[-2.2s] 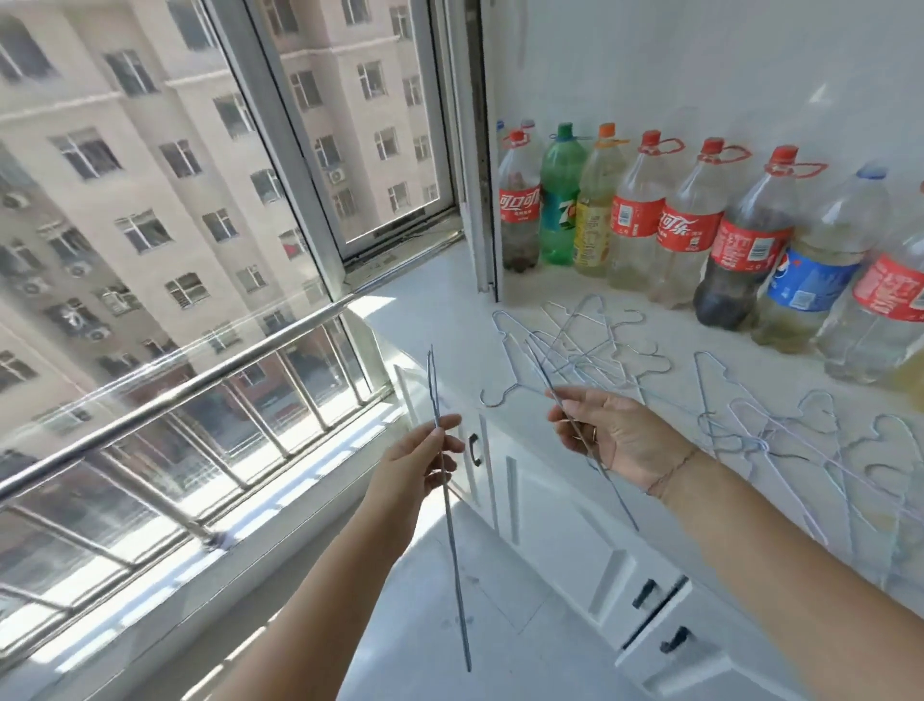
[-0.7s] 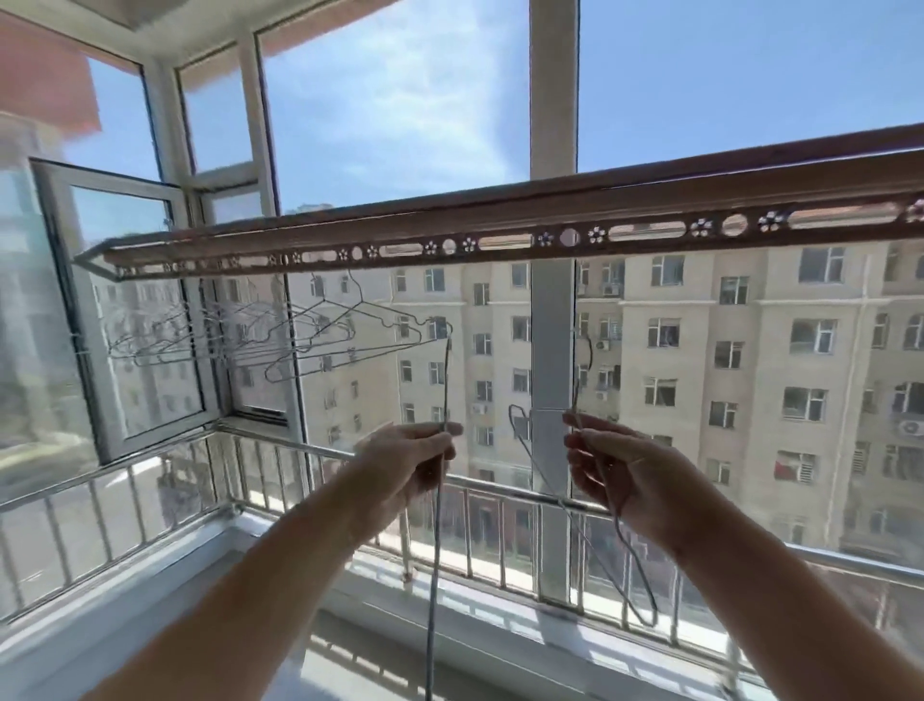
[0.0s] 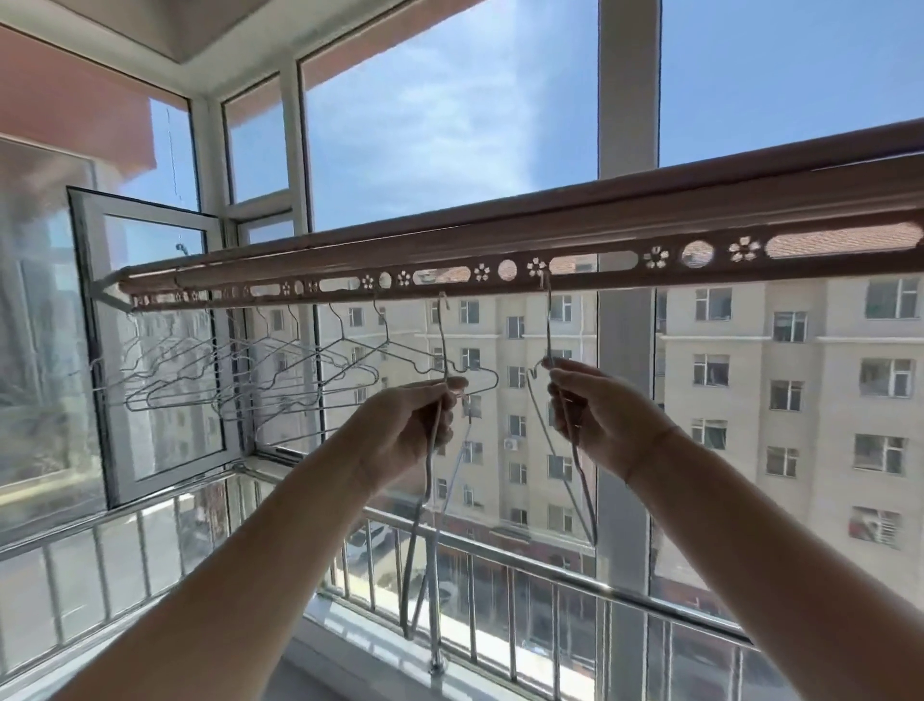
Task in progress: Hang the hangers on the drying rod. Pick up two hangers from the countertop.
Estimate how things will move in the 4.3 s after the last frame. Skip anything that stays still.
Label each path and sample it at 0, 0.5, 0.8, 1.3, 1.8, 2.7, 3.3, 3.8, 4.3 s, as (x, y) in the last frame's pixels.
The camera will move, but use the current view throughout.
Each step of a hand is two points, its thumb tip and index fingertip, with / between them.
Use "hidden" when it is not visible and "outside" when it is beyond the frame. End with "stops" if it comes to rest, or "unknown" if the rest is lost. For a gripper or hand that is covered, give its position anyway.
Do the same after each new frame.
large lavender wire hanger: (432, 491) (435, 422) (443, 429) (453, 419) (440, 383) stops
small pale blue wire hanger: (563, 441) (518, 398) (526, 413) (527, 404) (507, 394) stops
left hand: (446, 397)/(473, 394) (435, 343)/(455, 339) (439, 356)/(459, 353) (419, 420)/(436, 417) (580, 602)/(597, 587) unknown
right hand: (546, 379)/(532, 364) (501, 343)/(496, 330) (505, 358)/(505, 349) (545, 414)/(540, 411) (701, 628)/(723, 593) unknown

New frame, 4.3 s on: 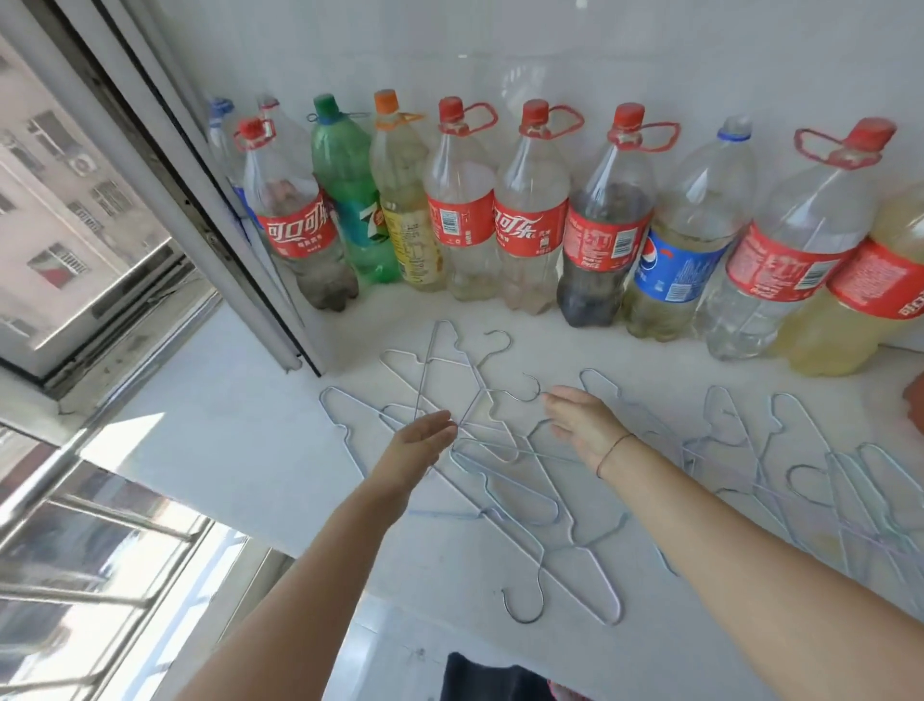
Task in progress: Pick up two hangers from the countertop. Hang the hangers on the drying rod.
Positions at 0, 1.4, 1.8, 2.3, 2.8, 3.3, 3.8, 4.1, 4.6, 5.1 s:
small lavender wire hanger: (448, 379) (405, 438) (369, 527) (370, 637) outside hidden hidden hidden hidden hidden
small light blue wire hanger: (520, 474) (531, 493) (528, 490) (525, 491) (408, 610) hidden hidden hidden hidden hidden
left hand: (454, 431)/(454, 414) (408, 424)/(414, 407) (378, 512)/(381, 490) (362, 646)/(367, 610) outside unknown
right hand: (539, 397)/(540, 391) (551, 558)/(540, 535) (556, 561)/(548, 543) (557, 504)/(560, 495) (427, 635)/(429, 610) unknown

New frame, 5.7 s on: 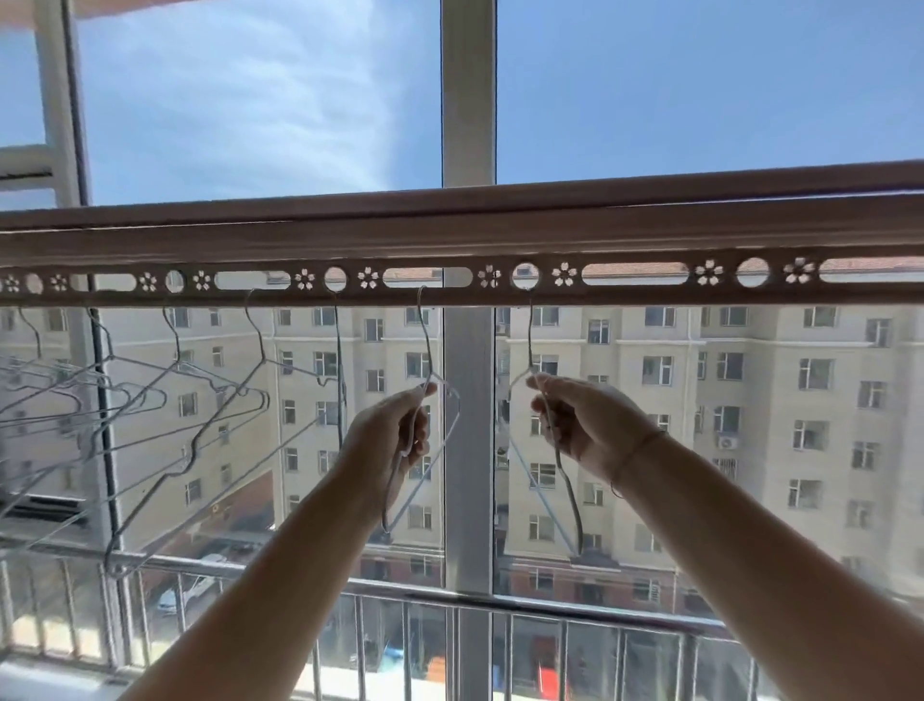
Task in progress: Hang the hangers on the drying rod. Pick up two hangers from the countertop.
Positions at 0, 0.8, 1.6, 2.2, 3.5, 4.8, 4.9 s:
small lavender wire hanger: (422, 448) (397, 450) stops
small light blue wire hanger: (543, 455) (580, 475) stops
left hand: (421, 394)/(440, 393) outside unknown
right hand: (533, 381)/(521, 386) (747, 700)/(757, 640) unknown

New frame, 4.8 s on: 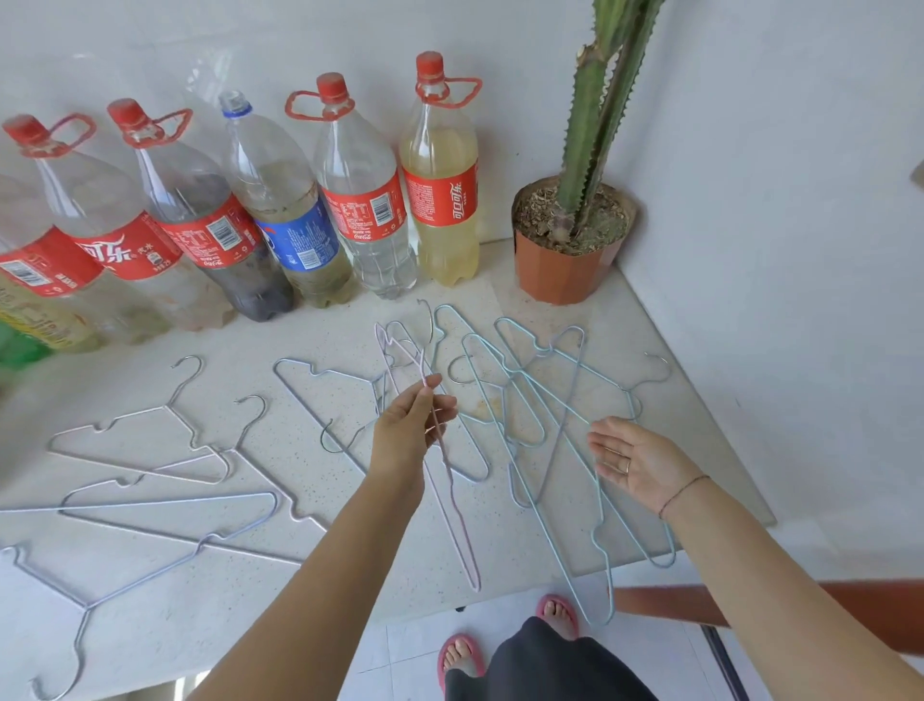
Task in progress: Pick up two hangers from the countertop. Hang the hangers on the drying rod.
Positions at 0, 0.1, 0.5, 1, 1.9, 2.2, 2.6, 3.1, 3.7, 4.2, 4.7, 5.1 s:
large pink wire hanger: (430, 448) (440, 450) (450, 456) (447, 464) (278, 668) outside hidden hidden hidden hidden hidden hidden
large teal wire hanger: (549, 463) (549, 463) (549, 463) (539, 449) (387, 562) outside hidden hidden hidden hidden hidden hidden
left hand: (427, 390)/(444, 378) (429, 395)/(446, 382) (439, 416)/(457, 404) (430, 425)/(448, 411) (196, 649)/(192, 606) outside unknown
right hand: (603, 419)/(587, 423) (610, 423)/(598, 425) (603, 422)/(593, 429) (540, 403)/(527, 404) (347, 514)/(309, 502) outside unknown

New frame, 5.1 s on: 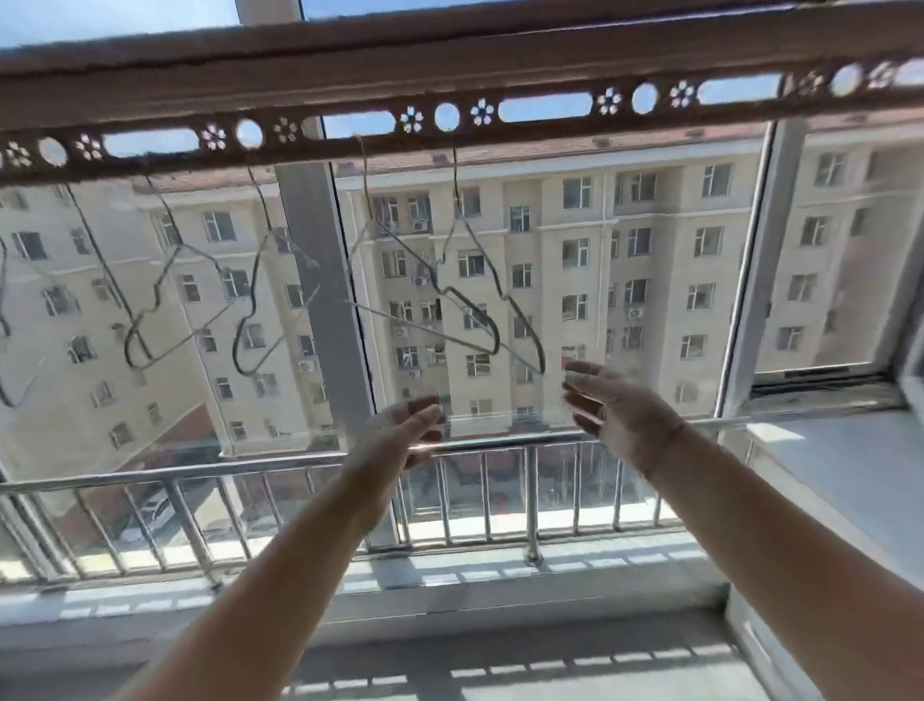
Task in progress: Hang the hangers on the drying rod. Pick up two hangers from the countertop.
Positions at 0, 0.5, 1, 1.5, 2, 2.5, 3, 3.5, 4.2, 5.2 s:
left hand: (437, 412)/(448, 402) (809, 559)/(768, 502) outside outside outside outside outside outside outside outside
right hand: (565, 380)/(558, 371) (874, 529)/(903, 487) outside outside outside outside outside outside outside outside

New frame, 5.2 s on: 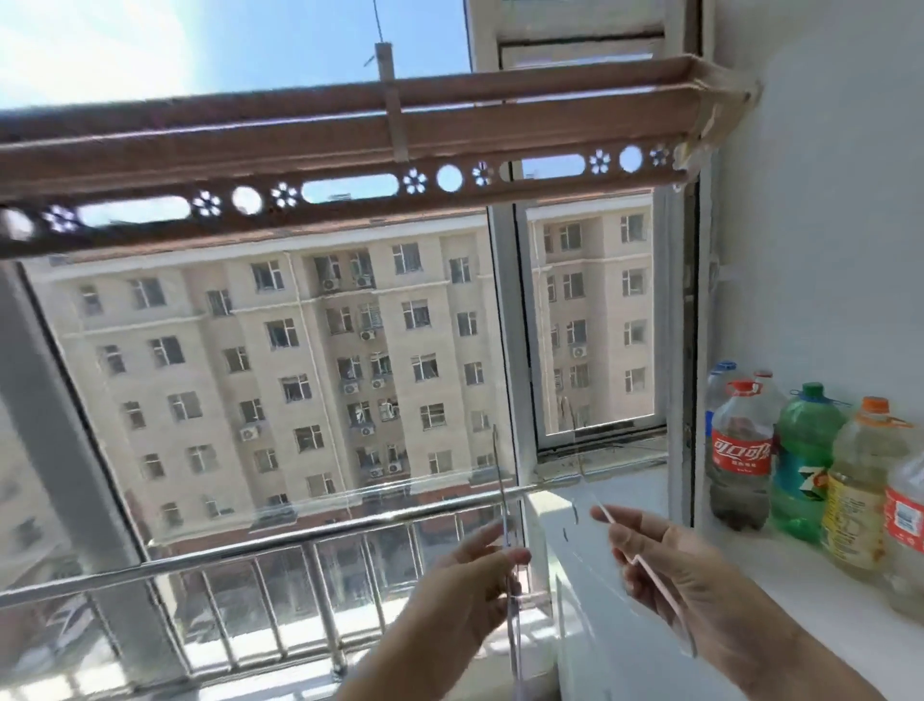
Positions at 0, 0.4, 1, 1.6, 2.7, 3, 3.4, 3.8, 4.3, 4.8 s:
large periwinkle wire hanger: (513, 607) (269, 516) outside (1, 439) hidden hidden hidden hidden hidden hidden
small white wire hanger: (628, 571) (377, 454) (40, 384) (71, 392) hidden hidden hidden hidden hidden hidden
left hand: (528, 579)/(527, 533) (249, 431)/(277, 397) outside outside (295, 585)/(316, 562) (514, 628)/(532, 609) outside outside outside outside
right hand: (611, 541)/(588, 523) (328, 424)/(322, 409) outside outside/(13, 360) (410, 618)/(443, 577) outside/(704, 696) outside outside outside unknown

